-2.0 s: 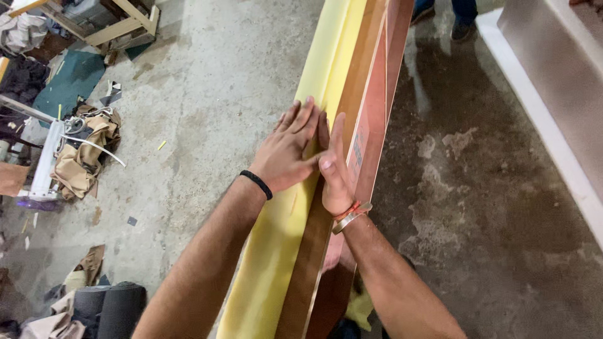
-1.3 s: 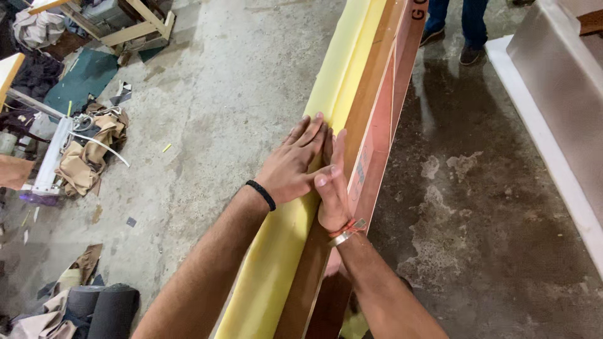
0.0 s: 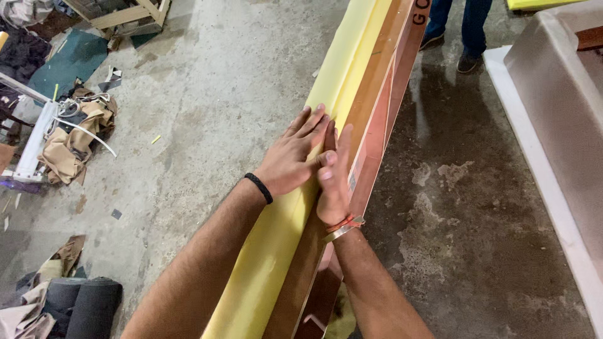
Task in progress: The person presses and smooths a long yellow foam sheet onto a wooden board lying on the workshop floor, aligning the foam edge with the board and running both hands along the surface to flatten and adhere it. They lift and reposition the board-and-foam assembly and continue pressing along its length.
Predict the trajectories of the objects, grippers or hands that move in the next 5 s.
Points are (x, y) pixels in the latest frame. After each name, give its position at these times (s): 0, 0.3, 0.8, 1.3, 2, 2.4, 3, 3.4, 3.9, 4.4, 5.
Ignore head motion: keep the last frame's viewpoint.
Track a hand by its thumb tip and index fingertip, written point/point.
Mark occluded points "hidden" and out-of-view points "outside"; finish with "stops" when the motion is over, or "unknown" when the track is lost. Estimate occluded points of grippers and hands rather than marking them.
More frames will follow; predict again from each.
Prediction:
wooden board frame padded with yellow foam: (330, 155) (332, 149) (335, 144) (340, 145) (343, 141) (349, 137) (350, 128) (347, 126) (352, 116) (355, 91) (365, 88)
left hand: (335, 159)/(324, 115) (337, 150)/(320, 99) (341, 144)/(316, 92) (342, 134)/(327, 91) (353, 123)/(336, 76) (357, 126)/(340, 79) (356, 116)/(346, 72) (359, 111)/(335, 64) (365, 109)/(353, 67) (368, 91)/(347, 47) (363, 93)/(347, 56)
right hand: (325, 169)/(351, 124) (342, 153)/(359, 118) (340, 153)/(362, 117) (338, 137)/(360, 101) (354, 125)/(371, 98) (375, 130)/(374, 95) (364, 108)/(370, 83) (373, 109)/(373, 78) (355, 101)/(371, 69) (371, 79)/(384, 58) (375, 87)/(380, 64)

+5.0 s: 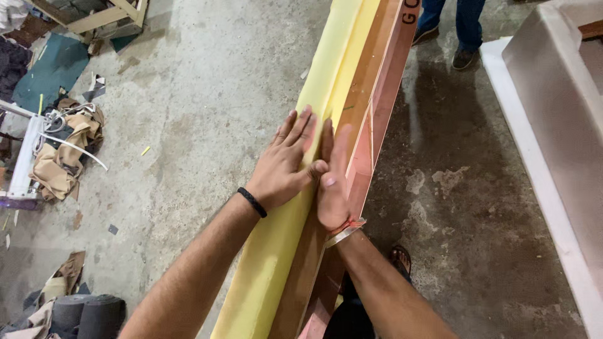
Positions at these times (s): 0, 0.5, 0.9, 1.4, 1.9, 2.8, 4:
wooden board frame padded with yellow foam: (328, 158) (323, 154) (323, 151) (320, 144) (323, 136) (331, 127) (332, 119)
left hand: (325, 165)/(310, 113) (328, 148)/(315, 98) (326, 142)/(305, 86) (328, 136)/(318, 87) (338, 120)/(323, 70) (350, 113)/(336, 66) (351, 100)/(330, 52)
right hand: (331, 176)/(345, 125) (325, 156)/(339, 110) (341, 144)/(357, 107) (324, 140)/(337, 96) (331, 126)/(350, 86) (339, 114)/(356, 68) (372, 78)/(374, 60)

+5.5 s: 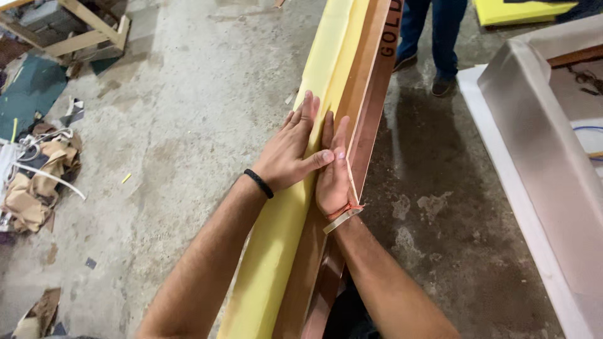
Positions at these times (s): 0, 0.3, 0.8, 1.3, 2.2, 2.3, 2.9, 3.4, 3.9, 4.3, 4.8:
wooden board frame padded with yellow foam: (311, 179) (314, 165) (315, 160) (312, 154) (303, 140) (305, 140) (304, 153) (298, 158) (296, 164) (294, 184) (283, 229)
left hand: (333, 155)/(309, 95) (333, 155)/(315, 95) (338, 145)/(303, 78) (325, 130)/(289, 68) (337, 109)/(302, 56) (338, 109)/(308, 60) (303, 102)/(277, 65) (302, 120)/(276, 77) (275, 195)/(268, 161) (272, 224)/(255, 177) outside/(240, 300)
right hand: (345, 151)/(345, 116) (338, 153)/(340, 109) (349, 137)/(348, 101) (346, 124)/(352, 94) (346, 103)/(345, 71) (345, 104)/(341, 73) (348, 103)/(349, 78) (323, 90)/(350, 58) (267, 149)/(266, 133) (256, 190)/(255, 161) (270, 259)/(259, 242)

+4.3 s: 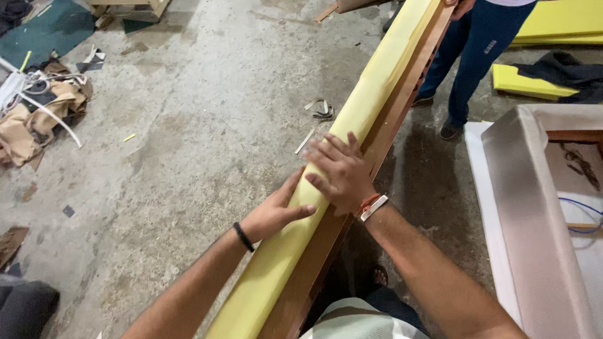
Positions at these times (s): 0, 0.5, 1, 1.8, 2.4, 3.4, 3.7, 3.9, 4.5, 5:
wooden board frame padded with yellow foam: (337, 179) (331, 211) (289, 278) (229, 330) (227, 325) outside outside outside outside outside
left hand: (315, 207)/(301, 166) outside/(290, 257) outside/(311, 303) outside outside outside outside outside outside outside
right hand: (307, 175)/(306, 152) (316, 233)/(305, 218) (328, 265)/(307, 274) outside/(191, 338) outside/(163, 329) outside outside outside outside outside

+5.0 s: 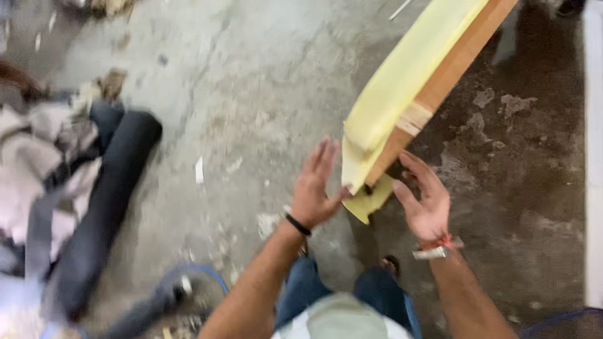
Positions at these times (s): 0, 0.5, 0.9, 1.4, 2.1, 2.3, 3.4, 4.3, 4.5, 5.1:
wooden board frame padded with yellow foam: (424, 80) (400, 110) (392, 138) (399, 132) (405, 134) (401, 143) (399, 137) (395, 139) (396, 137) (392, 140)
left hand: (353, 183)/(336, 141) (374, 172)/(366, 120) (384, 153)/(372, 101) (397, 147)/(387, 92) (407, 144)/(399, 89) (394, 156)/(380, 99) (400, 150)/(385, 107) (390, 165)/(373, 122) (389, 160)/(372, 124) (385, 166)/(369, 131)
right hand: (398, 183)/(406, 157) (373, 181)/(414, 121) (385, 178)/(426, 105) (383, 169)/(430, 91) (368, 162)/(417, 95) (376, 179)/(424, 106) (367, 174)/(398, 112) (376, 186)/(401, 125) (370, 184)/(398, 128) (367, 185)/(392, 134)

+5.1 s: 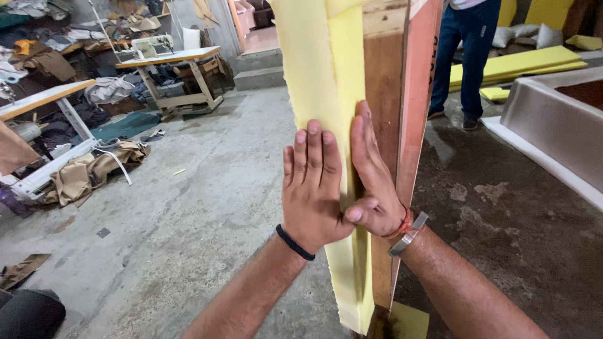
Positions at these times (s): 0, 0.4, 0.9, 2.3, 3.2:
wooden board frame padded with yellow foam: (363, 127) (361, 139) (361, 156) (365, 197) (365, 217)
left hand: (374, 196)/(324, 132) (377, 211)/(326, 148) (384, 237)/(337, 176) (380, 287)/(350, 231) (386, 294)/(352, 250)
right hand: (353, 216)/(358, 113) (353, 236)/(360, 141) (360, 259)/(365, 168) (367, 298)/(379, 217) (373, 315)/(376, 236)

